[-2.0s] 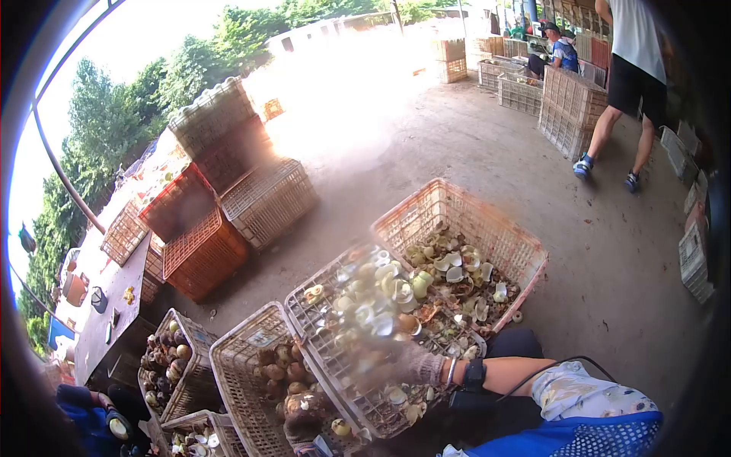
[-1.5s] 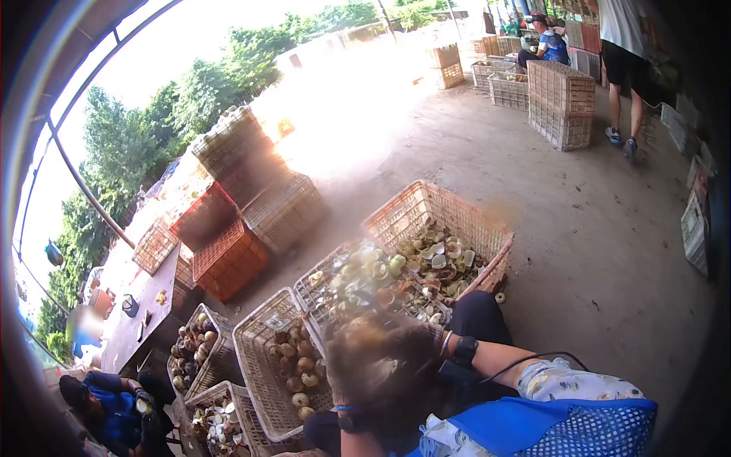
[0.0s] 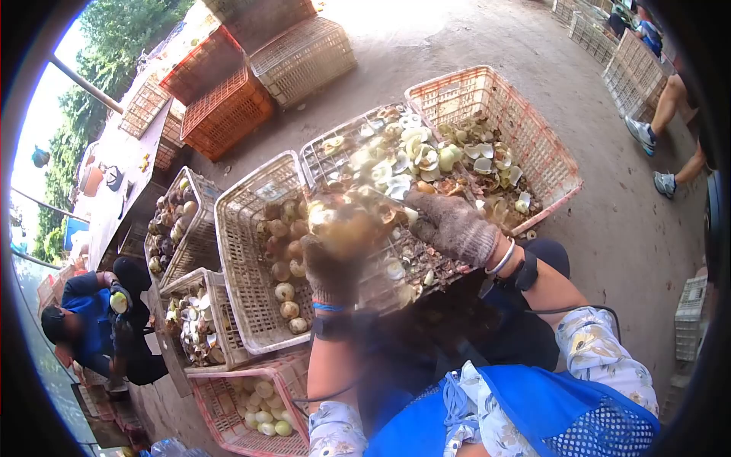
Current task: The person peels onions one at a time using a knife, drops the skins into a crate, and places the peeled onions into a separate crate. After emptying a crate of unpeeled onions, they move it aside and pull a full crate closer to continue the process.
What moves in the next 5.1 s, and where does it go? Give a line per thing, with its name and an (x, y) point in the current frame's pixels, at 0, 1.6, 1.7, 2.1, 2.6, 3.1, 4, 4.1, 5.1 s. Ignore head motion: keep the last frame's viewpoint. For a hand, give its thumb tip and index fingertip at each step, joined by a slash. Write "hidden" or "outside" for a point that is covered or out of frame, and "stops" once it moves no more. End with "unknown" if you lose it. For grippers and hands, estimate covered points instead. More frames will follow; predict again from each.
curved peeling knife: (394, 207) hidden hidden hidden (468, 116) (389, 205) (426, 174) (423, 171) (401, 167)
large brown onion: (343, 224) (370, 214) (383, 220) (396, 222) (409, 215) (405, 219) (396, 194) stops
left hand: (361, 235)/(355, 213) (350, 205)/(372, 199) (384, 227)/(385, 216) (400, 232)/(405, 216) (409, 234)/(403, 209) (425, 231)/(404, 198) (407, 215)/(385, 179) (404, 214)/(388, 182) (403, 212)/(387, 195)
right hand: (414, 226)/(412, 202) (396, 221)/(394, 203) (398, 214)/(394, 192) (416, 219)/(410, 203) (447, 153)/(447, 152) (410, 216)/(409, 196) (420, 186)/(405, 193) (412, 196)/(406, 186) (414, 203)/(411, 185)

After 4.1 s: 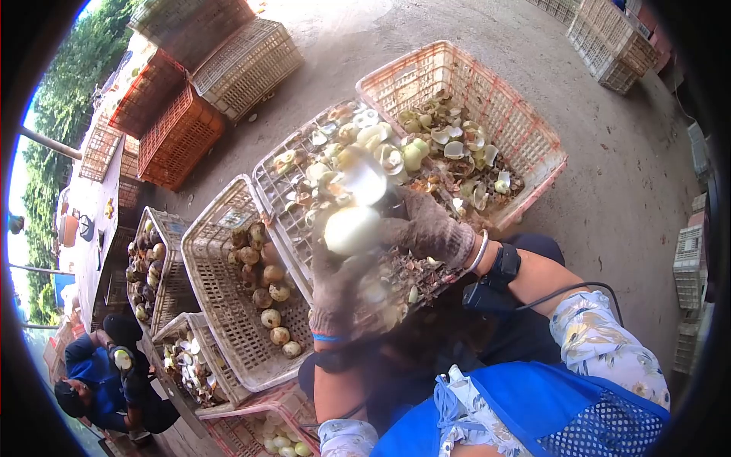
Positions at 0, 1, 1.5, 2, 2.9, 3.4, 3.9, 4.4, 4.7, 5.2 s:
curved peeling knife: (384, 192) (357, 190) (405, 140) (390, 175) (413, 156) (365, 248) (381, 224) (401, 159) (363, 212) (346, 243)
large brown onion: (352, 231) (354, 223) (357, 240) (377, 249) (326, 234) (347, 234) (357, 242) (355, 250) (239, 375) hidden
left hand: (367, 256)/(343, 214) (369, 240)/(348, 221) (327, 239)/(349, 217) (369, 239)/(374, 229) (364, 251)/(335, 216) (380, 239)/(363, 223) (384, 249)/(351, 222) (368, 265)/(348, 235) (246, 384)/(232, 364) (248, 353)/(240, 349)
right hand: (374, 229)/(366, 212) (380, 230)/(373, 208) (399, 181)/(397, 164) (389, 221)/(385, 215) (414, 168)/(412, 152) (391, 231)/(378, 213) (391, 219)/(375, 203) (421, 171)/(422, 166) (381, 216)/(379, 206) (370, 247)/(362, 235)

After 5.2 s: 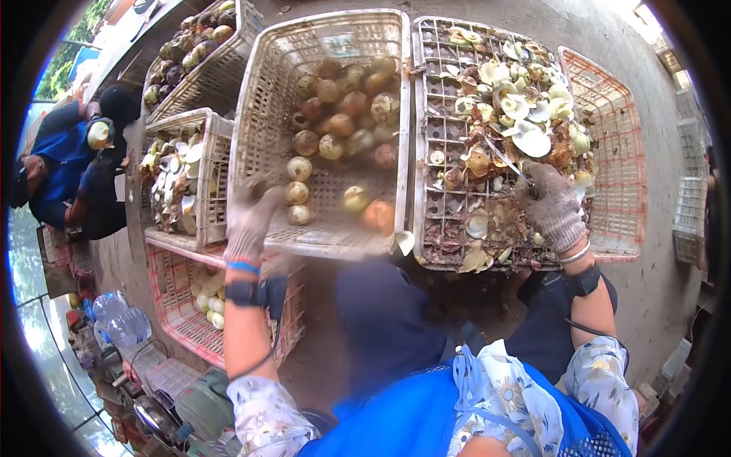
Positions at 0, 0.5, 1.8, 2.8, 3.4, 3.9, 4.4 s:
curved peeling knife: (507, 162) (514, 172) (544, 189) (569, 158) (611, 207) (559, 182) (557, 174)
greenish-brown onion: (355, 199) hidden (559, 170) (550, 175) (561, 171) (548, 165) (562, 172)
left hand: (280, 195)/(267, 183) (368, 190)/(359, 185) (555, 206)/(539, 149) (550, 208)/(542, 160) (548, 191)/(550, 156) (535, 199)/(543, 171) (563, 201)/(553, 157)
right hand: (529, 187)/(530, 171) (529, 187)/(527, 161) (570, 207)/(572, 192) (573, 172)/(576, 163) (601, 200)/(609, 193) (580, 204)/(584, 187) (575, 190)/(575, 177)

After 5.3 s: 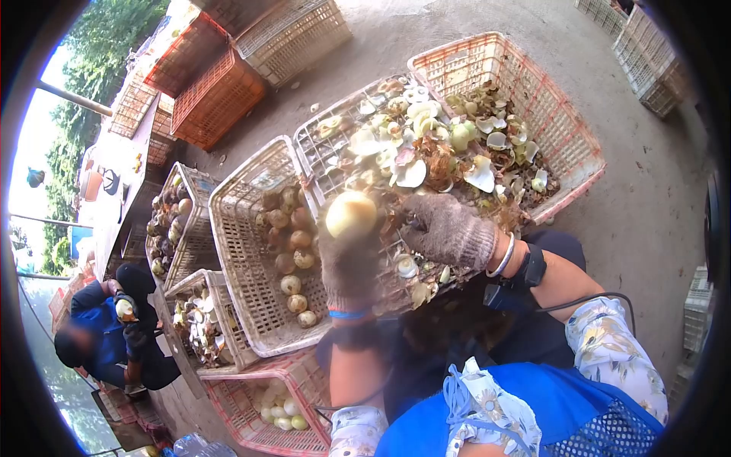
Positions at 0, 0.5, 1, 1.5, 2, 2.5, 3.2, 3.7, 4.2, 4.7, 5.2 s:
curved peeling knife: (402, 217) (400, 230) hidden hidden hidden (383, 186) (408, 164) (411, 176) (399, 173) (386, 232) (388, 216)
greenish-brown onion: (351, 216) (371, 218) (380, 213) (380, 217) (394, 223) (400, 234) (394, 227) (353, 220) (378, 213) (375, 222) (362, 226)
left hand: (376, 232)/(352, 202) (382, 225)/(364, 197) (381, 210)/(377, 196) (394, 229)/(378, 206) (407, 222)/(403, 210) (387, 223)/(395, 205) (399, 231)/(390, 208) (345, 230)/(359, 193) (385, 228)/(364, 203) (398, 237)/(384, 210) (387, 244)/(379, 219)
right hand: (403, 229)/(409, 217) (405, 247)/(400, 237) (401, 248)/(402, 235) (397, 226)/(393, 208) (418, 237)/(402, 221) (418, 231)/(407, 217) (412, 214)/(409, 208) (421, 184)/(418, 165) (405, 222)/(395, 203) (423, 216)/(412, 202) (413, 213)/(403, 201)

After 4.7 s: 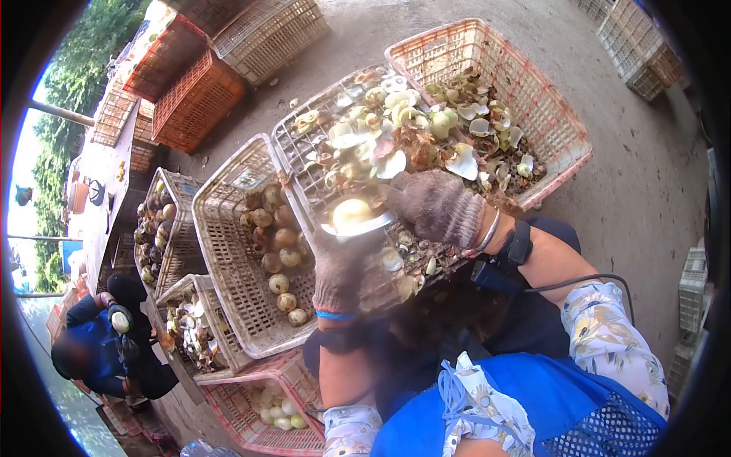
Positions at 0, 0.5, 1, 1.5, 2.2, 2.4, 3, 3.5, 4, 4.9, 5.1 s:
curved peeling knife: (365, 226) (367, 210) (366, 196) (362, 207) (377, 219) (381, 207) (341, 217) (366, 227) (364, 224) (379, 199) (385, 191)
greenish-brown onion: (353, 217) (340, 222) (245, 288) hidden hidden hidden hidden hidden hidden hidden hidden
pale yellow onion: (287, 302) (287, 302) (287, 302) (287, 302) (289, 293) (289, 290) (274, 223) (309, 212) (305, 220) (332, 217) (361, 218)
left hand: (377, 231)/(362, 205) (366, 239)/(357, 214) (247, 298)/(244, 273) (239, 353)/(230, 351) (290, 292)/(286, 294) (285, 284)/(285, 287) (306, 235)/(275, 210) (296, 244)/(307, 216) (339, 228)/(303, 201) (361, 225)/(339, 202) (361, 234)/(357, 208)
right hand: (403, 208)/(390, 194) (393, 206)/(382, 194) (394, 203)/(393, 195) (385, 215)/(377, 201) (393, 221)/(374, 205) (387, 222)/(375, 203) (370, 237)/(362, 211) (399, 235)/(395, 218) (395, 228)/(393, 221) (386, 249)/(384, 219) (382, 226)/(374, 190)

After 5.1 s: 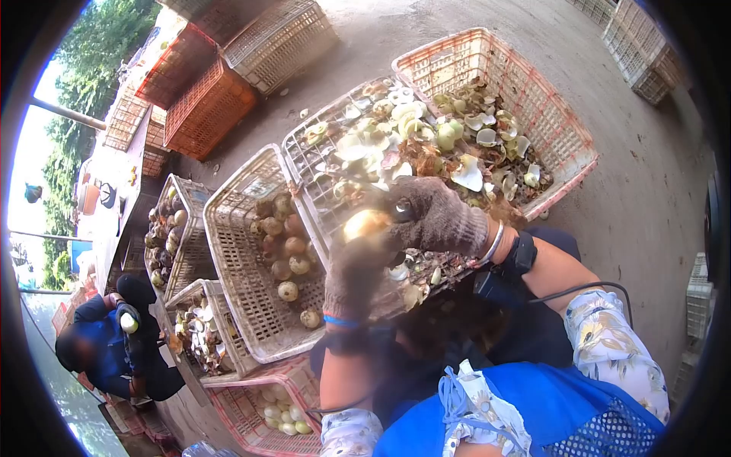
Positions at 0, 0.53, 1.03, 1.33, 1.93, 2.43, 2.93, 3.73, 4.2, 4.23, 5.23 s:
curved peeling knife: (388, 203) (407, 120) (405, 155) (391, 221) (379, 235) (393, 220) (406, 172) (387, 187) (381, 185) (384, 197) hidden
pale yellow onion: (367, 228) (365, 243) (370, 217) (361, 229) (360, 226) (365, 229) (350, 228) (367, 222) (360, 217) (359, 217) (370, 221)
left hand: (366, 244)/(364, 220) (385, 250)/(360, 209) (379, 236)/(351, 198) (373, 247)/(357, 217) (382, 257)/(361, 220) (386, 249)/(365, 219) (373, 253)/(354, 220) (339, 229)/(364, 211) (328, 234)/(348, 210) (343, 233)/(350, 209) (381, 239)/(362, 207)
right hand: (385, 238)/(378, 203) (402, 179)/(404, 159) (395, 224)/(387, 201) (408, 230)/(395, 207) (410, 220)/(403, 206) (411, 207)/(404, 196) (424, 180)/(426, 173) (391, 229)/(388, 206) (385, 222)/(384, 207) (386, 226)/(385, 210) (384, 245)/(382, 234)

